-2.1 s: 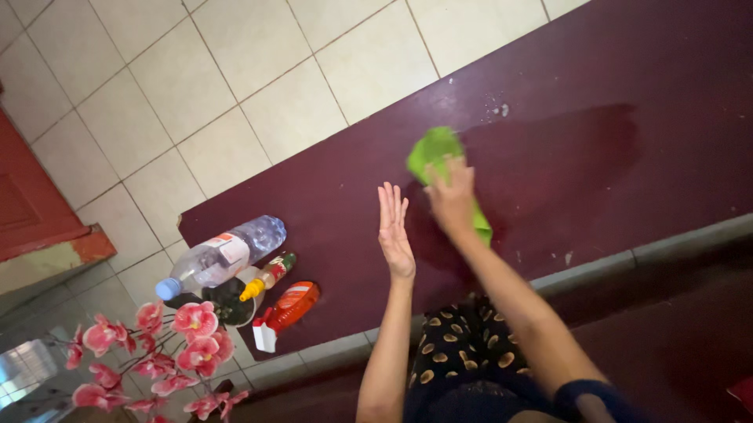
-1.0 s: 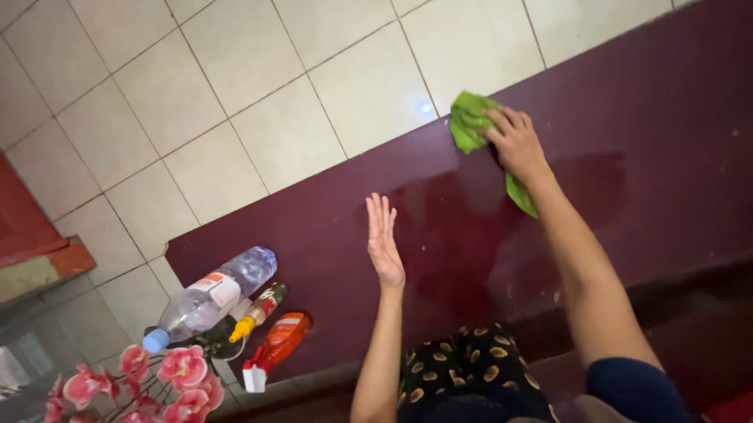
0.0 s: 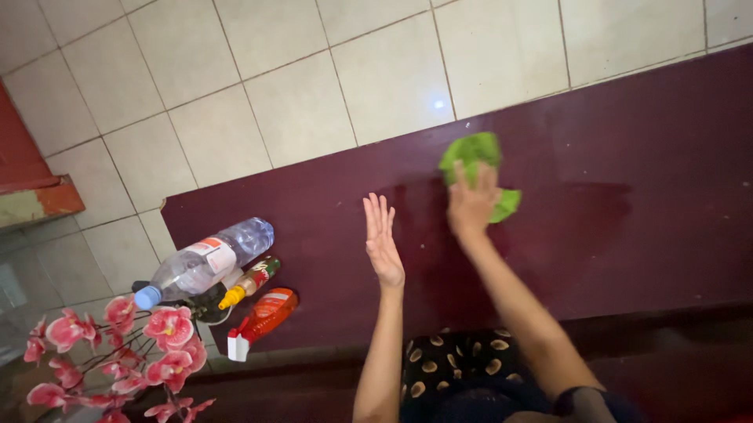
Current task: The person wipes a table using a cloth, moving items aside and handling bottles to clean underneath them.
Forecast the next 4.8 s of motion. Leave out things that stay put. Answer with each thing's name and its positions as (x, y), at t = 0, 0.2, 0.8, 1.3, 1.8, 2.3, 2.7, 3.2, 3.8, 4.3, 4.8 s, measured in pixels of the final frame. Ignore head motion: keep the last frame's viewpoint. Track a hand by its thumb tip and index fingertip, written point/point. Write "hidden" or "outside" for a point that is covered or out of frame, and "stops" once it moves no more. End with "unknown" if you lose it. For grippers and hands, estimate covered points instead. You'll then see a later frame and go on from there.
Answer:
green cloth: (476, 168) (384, 199) (535, 134) (429, 166) (474, 144) (491, 126) (372, 167) (592, 113) (361, 175) (517, 131) (500, 123)
left hand: (368, 241)/(366, 198) (363, 244)/(362, 199) (361, 241)/(361, 197) (371, 230)/(373, 185) (368, 227)/(370, 181) (361, 243)/(363, 192) (360, 250)/(360, 197) (353, 259)/(352, 206) (345, 269)/(345, 216) stops
right hand: (453, 188)/(460, 164) (378, 222)/(379, 199) (516, 146)/(534, 118) (413, 183)/(418, 155) (467, 159)/(463, 135) (466, 140)/(479, 110) (373, 184)/(358, 162) (568, 122)/(596, 94) (359, 197)/(352, 171) (505, 151)/(508, 122) (465, 140)/(487, 108)

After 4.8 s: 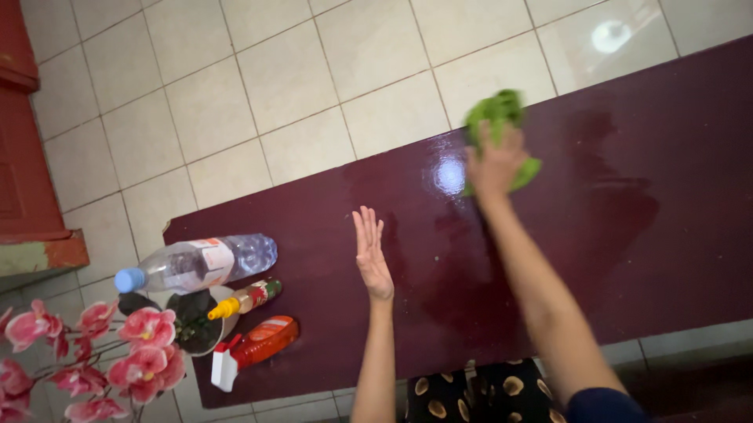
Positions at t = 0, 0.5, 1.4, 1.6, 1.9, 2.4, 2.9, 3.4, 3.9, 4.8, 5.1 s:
green cloth: (499, 134) (392, 180) (436, 156) (375, 184) (408, 173) (596, 123) (396, 177) (502, 145) (522, 135) (569, 149) (596, 136)
right hand: (468, 152)/(486, 121) (387, 199)/(380, 176) (422, 175)/(421, 150) (378, 202)/(367, 180) (404, 193)/(396, 169) (572, 136)/(591, 110) (388, 196)/(384, 172) (492, 168)/(493, 141) (499, 152)/(511, 124) (550, 168)/(561, 140) (563, 143)/(585, 119)

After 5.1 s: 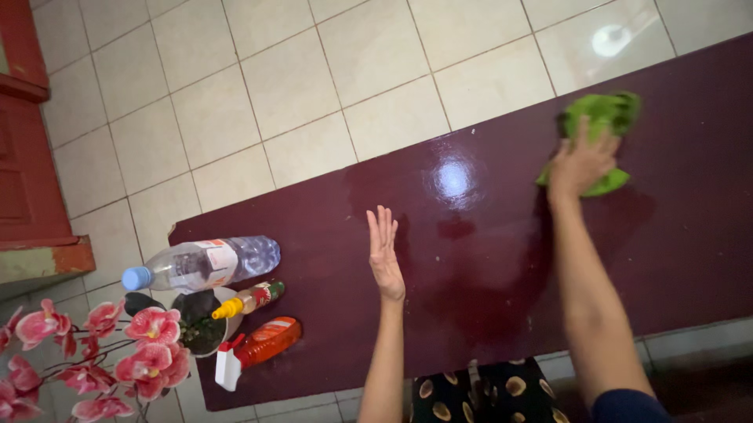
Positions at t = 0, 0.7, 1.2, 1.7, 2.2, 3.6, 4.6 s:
green cloth: (595, 134) (408, 198) (586, 154) (377, 209) (539, 145) (582, 152) (469, 172)
right hand: (562, 142)/(584, 117) (408, 218)/(398, 200) (557, 163)/(579, 139) (380, 232)/(369, 213) (521, 169)/(528, 139) (557, 173)/(571, 142) (461, 194)/(457, 167)

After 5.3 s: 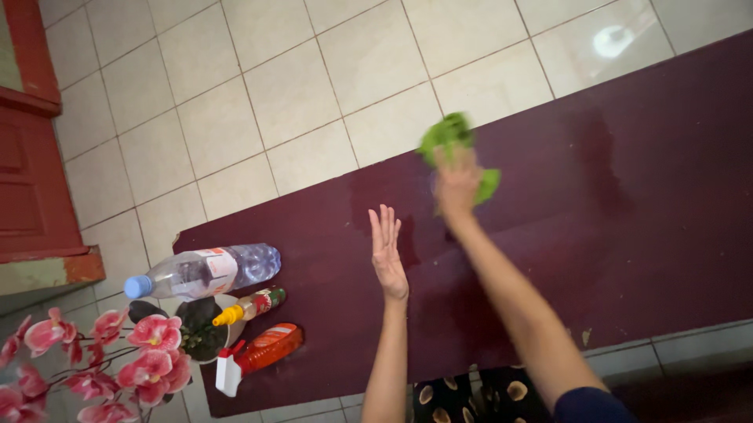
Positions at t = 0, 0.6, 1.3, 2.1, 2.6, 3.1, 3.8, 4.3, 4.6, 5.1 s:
green cloth: (452, 153) (485, 165) (444, 192) (593, 162) (418, 211) (452, 191) (457, 181) (435, 166) (567, 127) (430, 184)
right hand: (442, 173)/(440, 146) (480, 186)/(474, 164) (432, 216)/(435, 190) (561, 181)/(578, 152) (404, 237)/(408, 215) (451, 211)/(442, 188) (445, 202)/(447, 175) (429, 184)/(424, 160) (545, 144)/(561, 116) (425, 207)/(419, 182)

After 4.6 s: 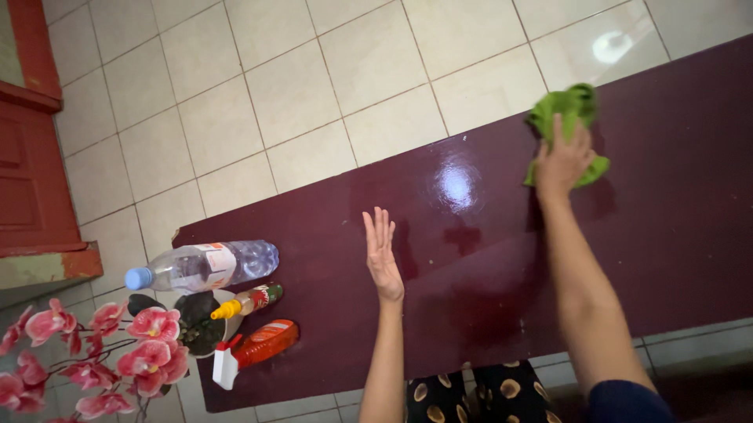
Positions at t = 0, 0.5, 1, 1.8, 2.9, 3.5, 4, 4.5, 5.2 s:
green cloth: (565, 127) (428, 182) (469, 193) (424, 216) (518, 195) (424, 223) (605, 168) (397, 225) (589, 171)
left hand: (372, 250)/(364, 212) (376, 251)/(371, 210) (374, 250)/(368, 211) (379, 257)/(371, 213) (386, 255)/(380, 213) (386, 257)/(379, 216) (380, 255)/(374, 216) stops
right hand: (543, 144)/(559, 115) (423, 205)/(417, 180) (464, 214)/(458, 192) (411, 240)/(410, 219) (501, 217)/(507, 188) (422, 243)/(414, 226) (579, 180)/(598, 156) (393, 248)/(398, 225) (565, 190)/(577, 162)

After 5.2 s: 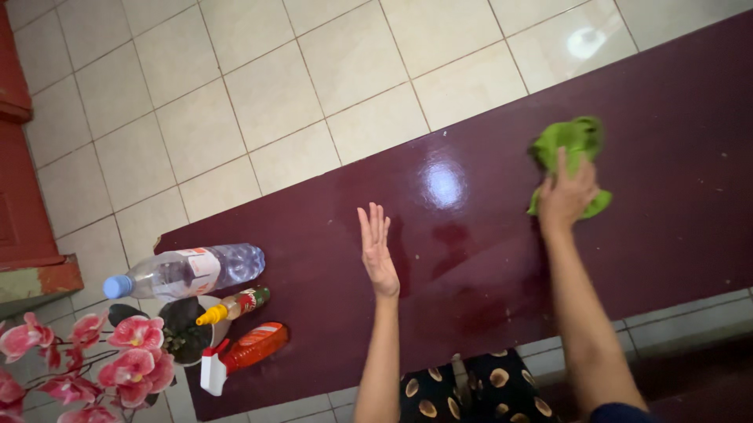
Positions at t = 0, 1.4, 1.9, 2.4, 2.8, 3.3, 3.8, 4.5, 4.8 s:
green cloth: (568, 157) (563, 122) (382, 200) (437, 181) (554, 146) (391, 218) (498, 193) (410, 226) (382, 216)
right hand: (546, 178)/(557, 149) (538, 138)/(553, 110) (381, 228)/(379, 206) (438, 204)/(428, 178) (530, 161)/(543, 135) (395, 245)/(390, 228) (492, 219)/(487, 191) (400, 254)/(395, 233) (384, 239)/(384, 225)

